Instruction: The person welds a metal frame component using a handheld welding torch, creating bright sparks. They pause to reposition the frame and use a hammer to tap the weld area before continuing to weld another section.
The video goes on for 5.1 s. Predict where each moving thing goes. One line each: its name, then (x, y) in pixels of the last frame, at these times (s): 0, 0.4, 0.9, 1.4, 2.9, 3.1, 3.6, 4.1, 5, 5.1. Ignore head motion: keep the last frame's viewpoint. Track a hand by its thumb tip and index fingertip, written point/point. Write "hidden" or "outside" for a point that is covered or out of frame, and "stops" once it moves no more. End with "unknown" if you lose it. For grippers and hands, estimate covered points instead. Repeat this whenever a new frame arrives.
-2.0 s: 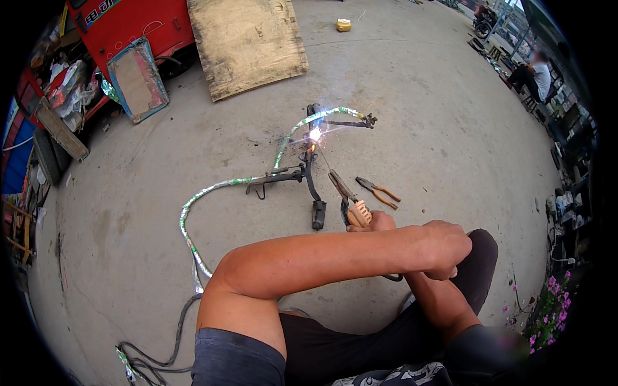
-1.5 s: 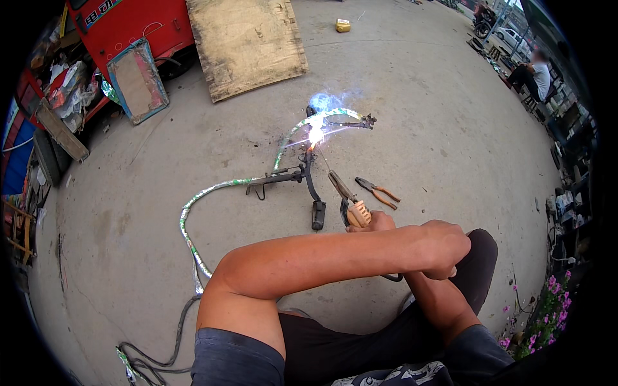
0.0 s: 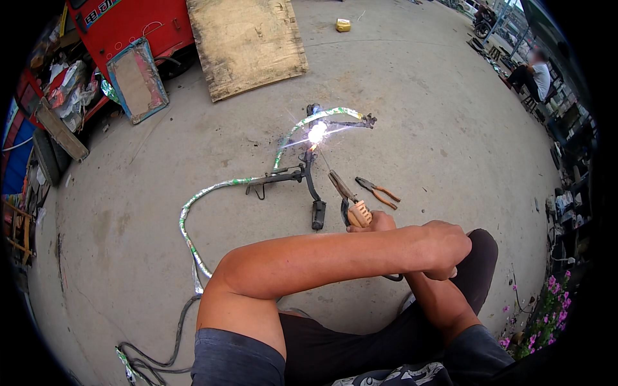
orange welding electrode holder: (355, 207) (355, 206) (357, 204) (356, 206) (361, 199) (361, 199) (360, 215) (358, 220) stops
right hand: (352, 232)/(366, 228) (352, 232)/(365, 228) (353, 229)/(367, 226) (352, 232)/(367, 228) (353, 223)/(370, 221) (353, 224)/(369, 221) (355, 239)/(368, 230) (355, 257)/(365, 232) (362, 269)/(362, 240) (363, 269)/(363, 241)

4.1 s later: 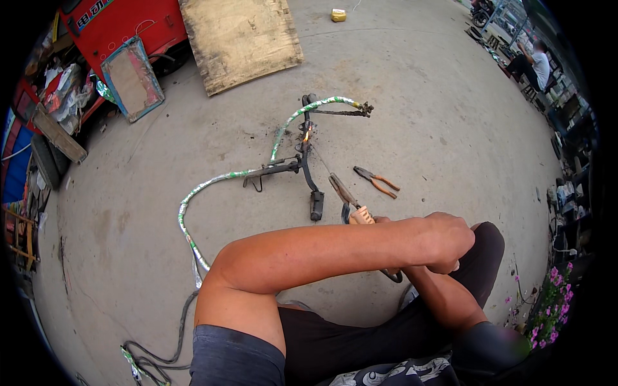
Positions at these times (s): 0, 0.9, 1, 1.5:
right hand: (355, 247)/(365, 221) (363, 259)/(362, 230) (364, 259)/(363, 231) (353, 250)/(356, 228)

